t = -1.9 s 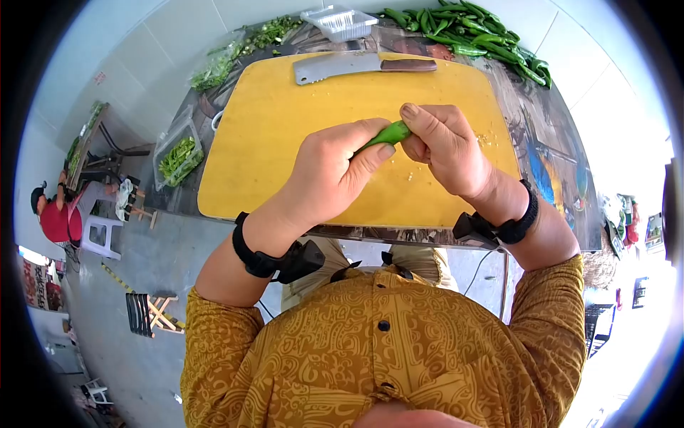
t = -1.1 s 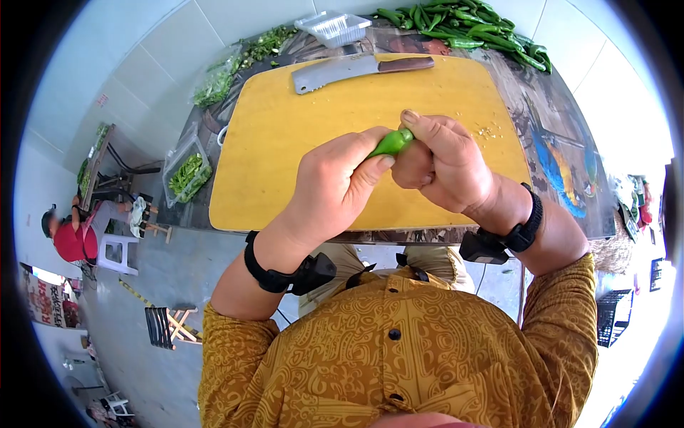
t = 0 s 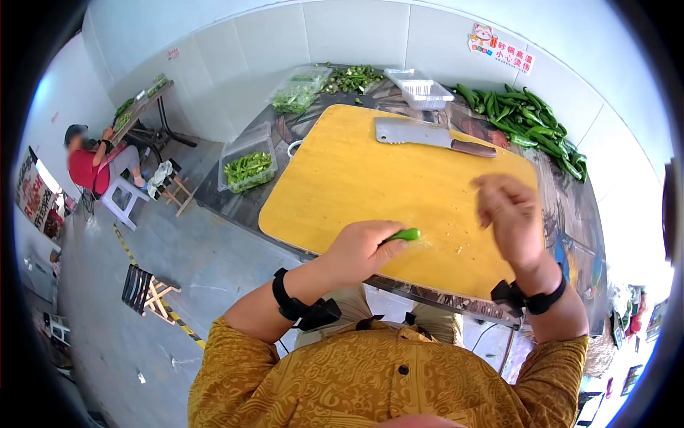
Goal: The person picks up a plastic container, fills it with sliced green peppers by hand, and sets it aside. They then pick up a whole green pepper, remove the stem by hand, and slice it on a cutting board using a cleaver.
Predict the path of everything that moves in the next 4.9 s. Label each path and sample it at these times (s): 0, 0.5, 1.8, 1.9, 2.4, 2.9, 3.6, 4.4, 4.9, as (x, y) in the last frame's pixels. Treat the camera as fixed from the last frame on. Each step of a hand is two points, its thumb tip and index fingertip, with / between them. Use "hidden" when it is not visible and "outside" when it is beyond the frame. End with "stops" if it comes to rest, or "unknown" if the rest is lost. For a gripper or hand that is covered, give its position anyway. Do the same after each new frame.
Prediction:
steel cleaver with wooden handle: (425, 135) (425, 135) (425, 135) (425, 135) (429, 145) (510, 189) (490, 237) (444, 236) (433, 242)
green pepper: (401, 235) (388, 227) (392, 233) (393, 237) (396, 240) (397, 236) (422, 248) (402, 248) (396, 246)
left hand: (405, 243)/(408, 229) (385, 235)/(391, 218) (390, 241)/(395, 224) (392, 245)/(396, 228) (390, 247)/(398, 233) (392, 242)/(396, 231) (413, 262)/(425, 245) (418, 295)/(421, 256) (422, 291)/(424, 252)
right hand: (483, 187)/(472, 186) (480, 44)/(482, 9) (483, 148)/(475, 126) (479, 151)/(466, 128) (472, 173)/(467, 164) (523, 228)/(519, 223) (507, 276)/(505, 264) (488, 263)/(486, 255) (486, 274)/(481, 265)

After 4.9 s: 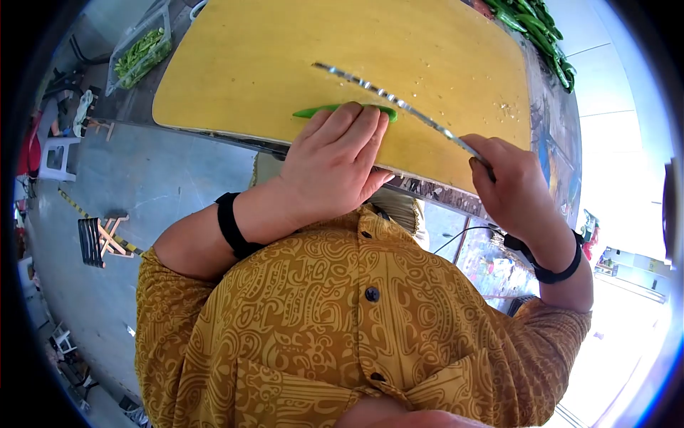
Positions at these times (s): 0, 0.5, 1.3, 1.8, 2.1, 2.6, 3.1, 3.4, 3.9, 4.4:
steel cleaver with wooden handle: (401, 105) (464, 78) (485, 121) (424, 108) (405, 112) (396, 107) (471, 91) (466, 110) (472, 115) (484, 102)
green pepper: (340, 109) (388, 109) (395, 99) (322, 97) (316, 97) (312, 95) (389, 100) (386, 96) (391, 83) (396, 67)
left hand: (381, 175)/(384, 119) (363, 123)/(377, 102) (374, 121)/(390, 99) (388, 155)/(391, 112) (387, 165)/(382, 117) (384, 174)/(382, 123) (370, 112)/(386, 88) (365, 103)/(374, 88) (381, 94)/(382, 78) (389, 78)/(396, 59)
right hand: (476, 163)/(469, 148) (490, 162)/(486, 162) (489, 184)/(480, 167) (481, 170)/(477, 150) (469, 176)/(466, 152) (467, 174)/(462, 148) (482, 155)/(478, 157) (474, 168)/(471, 171) (477, 173)/(473, 175) (485, 171)/(481, 170)

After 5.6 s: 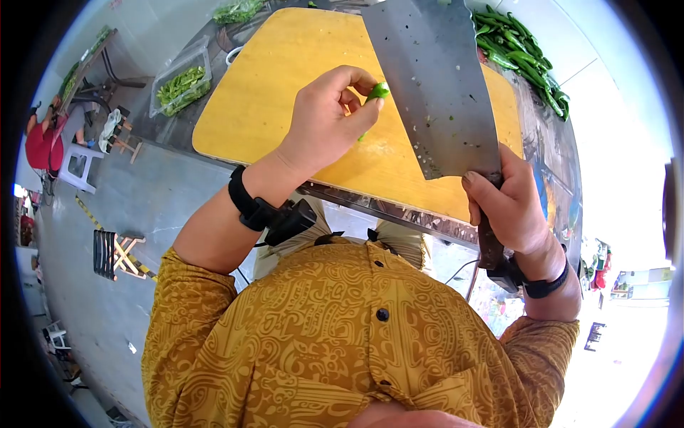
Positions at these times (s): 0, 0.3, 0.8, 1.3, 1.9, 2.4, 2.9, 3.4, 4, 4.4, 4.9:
steel cleaver with wooden handle: (440, 96) (437, 100) (430, 90) (412, 87) (409, 88) (414, 119) (399, 117) (404, 122) (393, 124) (390, 128) (391, 141)
green pepper: (376, 94) (374, 95) (380, 108) (368, 98) (382, 108) (367, 112) (373, 115) (361, 101) (357, 101) (352, 104) (341, 104)
left hand: (377, 104)/(372, 87) (373, 105)/(369, 88) (381, 114)/(382, 102) (360, 96)/(357, 84) (369, 114)/(370, 102) (356, 105)/(352, 95) (363, 122)/(360, 109) (357, 108)/(350, 96) (356, 109)/(347, 94) (346, 120)/(340, 107) (340, 116)/(332, 104)
right hand: (467, 176)/(464, 168) (467, 179)/(463, 170) (463, 167)/(455, 158) (453, 155)/(448, 147) (451, 157)/(447, 150) (458, 192)/(457, 187) (446, 183)/(444, 174) (448, 186)/(448, 177) (437, 181)/(436, 176) (435, 186)/(435, 181) (437, 201)/(435, 192)

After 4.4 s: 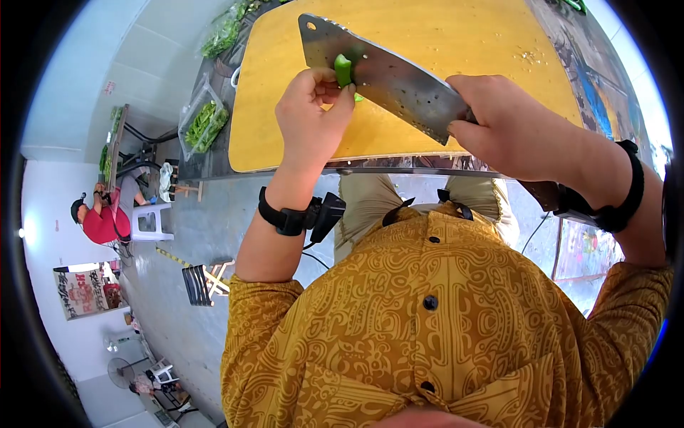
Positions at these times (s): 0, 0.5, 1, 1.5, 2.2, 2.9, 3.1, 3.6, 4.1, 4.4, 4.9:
steel cleaver with wooden handle: (387, 79) (395, 92) (377, 94) (378, 102) (378, 106) (404, 79) (461, 50) (518, 53) (527, 54) (530, 53) (533, 55)
green pepper: (343, 73) (332, 78) (319, 90) (309, 97) (306, 100) (258, 94) (285, 68) (312, 42) (300, 50) stops
green pepper half: hidden (370, 44) (352, 45) (334, 48) (348, 62) (342, 80) (342, 80) (342, 80) (344, 76) (350, 59) (338, 54)
left hand: (351, 89)/(339, 80) (342, 89)/(329, 81) (334, 103)/(322, 91) (327, 103)/(315, 96) (323, 103)/(310, 99) (275, 106)/(261, 98) (292, 92)/(281, 80) (298, 54)/(298, 46) (351, 71)/(326, 64) (344, 69)/(332, 65) (335, 61)/(331, 47)
right hand: (461, 122)/(463, 117) (471, 139)/(469, 130) (454, 135)/(450, 123) (463, 145)/(467, 139) (461, 142)/(468, 133) (473, 138)/(466, 131) (508, 115)/(508, 117) (542, 108)/(538, 109) (549, 111)/(542, 106) (552, 112)/(546, 109) (552, 111)/(549, 111)

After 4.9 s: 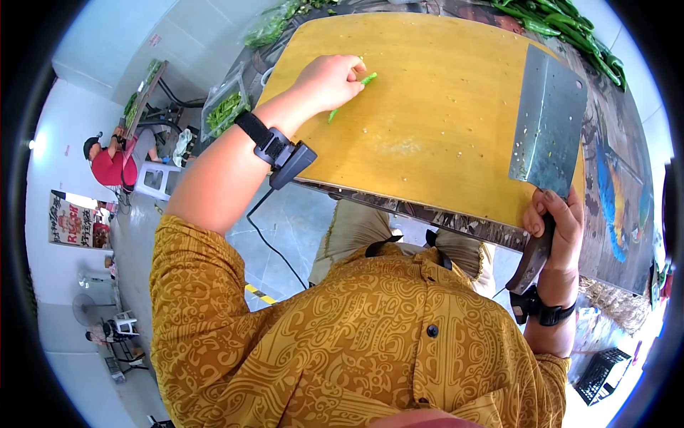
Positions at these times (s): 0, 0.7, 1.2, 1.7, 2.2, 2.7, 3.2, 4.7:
steel cleaver with wooden handle: (547, 128) (548, 128) (510, 72) (410, 109) (393, 118) (383, 135) (385, 139) (389, 133)
green pepper half: (361, 83) (360, 79) (384, 131) (362, 131) (350, 131) (395, 126) hidden (360, 137)
left hand: (358, 89)/(358, 73) (353, 87)/(355, 77) (386, 158)/(393, 133) (399, 175)/(390, 133) (403, 183)/(390, 134) (404, 211)/(391, 144) (401, 211)/(391, 158) (398, 200)/(389, 148)
right hand: (550, 190)/(547, 189) (553, 187)/(548, 184) (544, 157)/(544, 157) (479, 160)/(489, 149) (459, 158)/(465, 144) (465, 165)/(449, 146) (465, 161)/(443, 133) (467, 160)/(443, 135)

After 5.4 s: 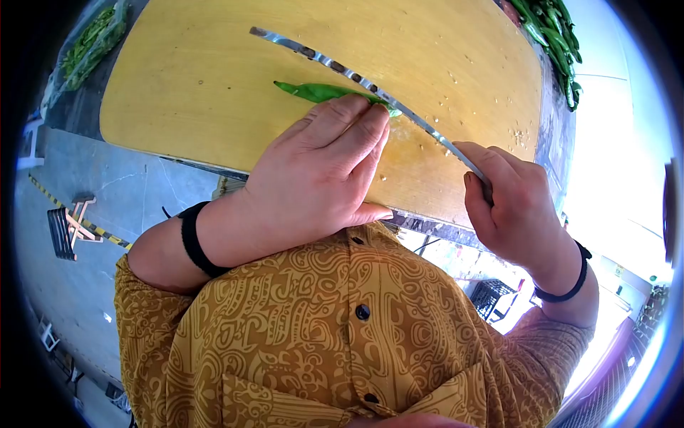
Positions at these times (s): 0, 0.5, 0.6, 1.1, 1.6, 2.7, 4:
steel cleaver with wooden handle: (374, 90) (366, 89) (369, 82) (390, 49) (379, 69) (382, 55) (347, 46)
right hand: (472, 181)/(462, 155) (471, 176)/(465, 160) (467, 171)/(465, 160) (464, 151)/(468, 152) (469, 161)/(479, 168) (458, 155)/(466, 159) (428, 128)/(422, 123)

